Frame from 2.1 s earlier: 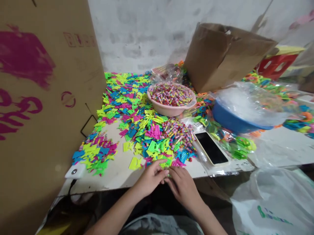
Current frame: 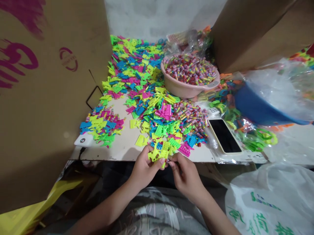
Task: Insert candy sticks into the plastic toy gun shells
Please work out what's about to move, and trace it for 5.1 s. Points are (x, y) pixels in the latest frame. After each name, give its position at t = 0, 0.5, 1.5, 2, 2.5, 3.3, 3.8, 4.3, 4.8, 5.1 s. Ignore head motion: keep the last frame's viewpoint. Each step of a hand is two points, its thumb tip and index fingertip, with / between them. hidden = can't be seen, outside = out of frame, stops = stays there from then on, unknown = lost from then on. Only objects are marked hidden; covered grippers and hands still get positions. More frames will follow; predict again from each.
yellow toy gun shell: (158, 155) (102, 125) hidden hidden hidden hidden hidden hidden hidden hidden
yellow toy gun shell: (142, 140) (142, 140) (141, 141) (151, 146) (154, 151) (156, 158) (124, 136) hidden hidden hidden
green toy gun shell: hidden hidden hidden hidden hidden hidden (160, 131) (160, 131) (158, 131) (163, 145)
wrapped candy stick: (168, 161) (112, 121) hidden hidden hidden hidden hidden hidden hidden hidden
wrapped candy stick: hidden hidden (193, 124) (165, 164) (165, 157) (168, 158) (139, 134) hidden hidden hidden
wrapped candy stick: hidden hidden hidden hidden hidden hidden hidden (179, 116) (177, 145) (174, 152)
left hand: (168, 158)/(155, 154) (113, 129)/(108, 125) (141, 142)/(143, 136) (154, 144)/(150, 139) (161, 151)/(150, 148) (163, 158)/(156, 157) (132, 135)/(129, 134) (130, 126)/(131, 121) (160, 134)/(158, 133) (164, 146)/(159, 143)
right hand: (170, 162)/(170, 168) (180, 149)/(177, 146) (185, 120)/(185, 119) (168, 156)/(163, 154) (165, 158)/(166, 156) (168, 161)/(170, 165) (173, 141)/(172, 135) (176, 117)/(175, 119) (176, 147)/(174, 144) (174, 155)/(172, 151)

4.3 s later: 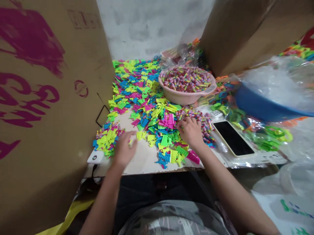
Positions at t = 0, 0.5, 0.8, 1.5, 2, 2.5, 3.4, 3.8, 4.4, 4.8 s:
green toy gun shell: (166, 140) (164, 141) (170, 155) (164, 165) (163, 170) (146, 162) hidden hidden hidden hidden
yellow toy gun shell: hidden hidden hidden (160, 147) (160, 147) (160, 147) (159, 147) (165, 161) (163, 164) (157, 166)
wrapped candy stick: (183, 124) (184, 154) (181, 161) (179, 166) (177, 169) (162, 159) hidden hidden hidden hidden
wrapped candy stick: hidden hidden hidden hidden hidden hidden (189, 145) (179, 162) (176, 164) (172, 168)
left hand: (137, 139)/(138, 134) (166, 144)/(164, 143) (170, 156)/(166, 153) (171, 165)/(171, 162) (169, 170)/(166, 172) (153, 162)/(151, 161) (161, 148)/(157, 143) (169, 159)/(163, 154) (168, 163)/(167, 162) (162, 163)/(161, 163)
right hand: (179, 126)/(179, 127) (183, 155)/(181, 153) (182, 164)/(179, 160) (182, 171)/(178, 168) (175, 171)/(177, 174) (174, 163)/(172, 153) (194, 143)/(197, 145) (181, 165)/(179, 161) (181, 167)/(178, 171) (173, 171)/(169, 166)

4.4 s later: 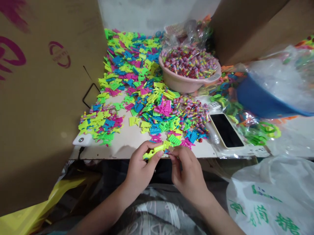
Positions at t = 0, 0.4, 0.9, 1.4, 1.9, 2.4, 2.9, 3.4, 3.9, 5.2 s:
yellow toy gun shell: (155, 151) (149, 152) (98, 116) hidden hidden hidden hidden hidden hidden hidden
blue toy gun shell: (154, 147) (154, 147) (154, 147) (151, 146) (147, 142) (152, 151) (153, 156) (150, 163) (152, 162) (151, 175)
wrapped candy stick: (168, 151) (164, 155) (107, 111) hidden hidden hidden hidden hidden hidden hidden
wrapped candy stick: hidden hidden hidden (190, 130) (162, 146) (164, 149) (164, 157) (163, 164) (161, 164) (164, 177)
left hand: (160, 150)/(159, 149) (154, 150)/(152, 149) (111, 122)/(107, 115) (153, 147)/(151, 141) (152, 142)/(145, 135) (159, 145)/(154, 143) (161, 150)/(156, 149) (156, 157)/(154, 157) (156, 159)/(155, 160) (159, 173)/(154, 167)
right hand: (174, 155)/(170, 159) (164, 159)/(161, 153) (187, 128)/(184, 123) (187, 129)/(184, 128) (162, 147)/(161, 145) (163, 149)/(163, 149) (165, 154)/(166, 159) (163, 162)/(166, 169) (166, 166)/(162, 172) (164, 176)/(167, 183)

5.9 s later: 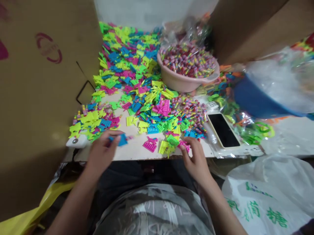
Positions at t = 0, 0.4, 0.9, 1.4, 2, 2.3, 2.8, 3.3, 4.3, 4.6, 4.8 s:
blue toy gun shell: (119, 139) (93, 112) hidden hidden hidden hidden hidden hidden hidden hidden hidden
pink toy gun shell: (151, 144) (151, 144) (149, 145) (158, 157) (156, 162) (157, 166) (155, 175) (160, 179) (93, 157) (73, 150) (73, 150)
wrapped candy stick: hidden hidden (189, 148) (172, 160) (172, 163) (173, 161) (168, 171) (170, 176) hidden hidden hidden
left hand: (121, 136)/(122, 135) (133, 132)/(137, 129) (148, 145)/(151, 141) (162, 155)/(156, 144) (165, 161)/(158, 159) (163, 164)/(159, 166) (160, 172)/(158, 176) (157, 175)/(165, 175) (103, 124)/(99, 113) (145, 131)/(144, 124) (146, 132)/(147, 124)
right hand: (182, 146)/(180, 140) (197, 132)/(199, 130) (189, 149)/(189, 146) (171, 163)/(167, 153) (171, 165)/(174, 167) (171, 167)/(174, 172) (171, 177)/(171, 184) (173, 183)/(168, 185) (194, 126)/(192, 118) (194, 123)/(194, 119) (194, 124)/(194, 118)

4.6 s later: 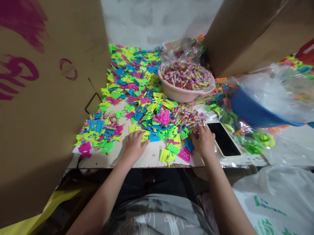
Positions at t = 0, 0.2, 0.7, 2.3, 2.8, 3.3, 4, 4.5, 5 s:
green toy gun shell: hidden hidden hidden hidden hidden (148, 109) (155, 163) (157, 171) (159, 175)
wrapped candy stick: hidden hidden (196, 135) (153, 175) (155, 171) (154, 170) (174, 166) (177, 172) (174, 176)
left hand: (146, 140)/(145, 133) (147, 141)/(148, 133) (145, 147)/(144, 137) (136, 108)/(134, 107) (140, 103)/(138, 104) (155, 112)/(152, 108) (164, 166)/(157, 161) (166, 174)/(161, 167) (168, 176)/(159, 171)
right hand: (193, 133)/(193, 129) (193, 133)/(193, 127) (194, 131)/(199, 132) (155, 176)/(148, 174) (158, 172)/(150, 172) (157, 171)/(150, 169) (177, 171)/(175, 166) (177, 176)/(172, 172) (173, 176)/(168, 176)

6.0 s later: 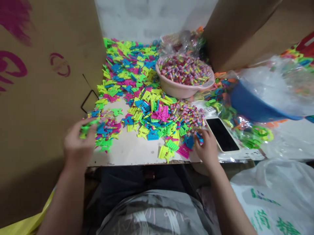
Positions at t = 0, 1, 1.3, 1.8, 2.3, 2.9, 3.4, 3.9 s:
blue toy gun shell: (128, 121) (126, 118) (141, 138) (151, 156) (151, 162) (154, 177) (103, 133) (75, 125)
wrapped candy stick: hidden (192, 141) (162, 153) (165, 155) (168, 163) (168, 173) (116, 128) hidden
left hand: (93, 123)/(94, 118) (132, 120)/(128, 119) (145, 138)/(143, 135) (155, 157)/(153, 154) (156, 163)/(157, 159) (160, 176)/(159, 178) (108, 132)/(109, 127) (133, 142)/(132, 137)
right hand: (193, 134)/(193, 129) (194, 142)/(193, 138) (162, 153)/(160, 151) (168, 160)/(167, 159) (171, 167)/(167, 165) (171, 175)/(172, 180) (191, 138)/(189, 133) (188, 138)/(192, 139)

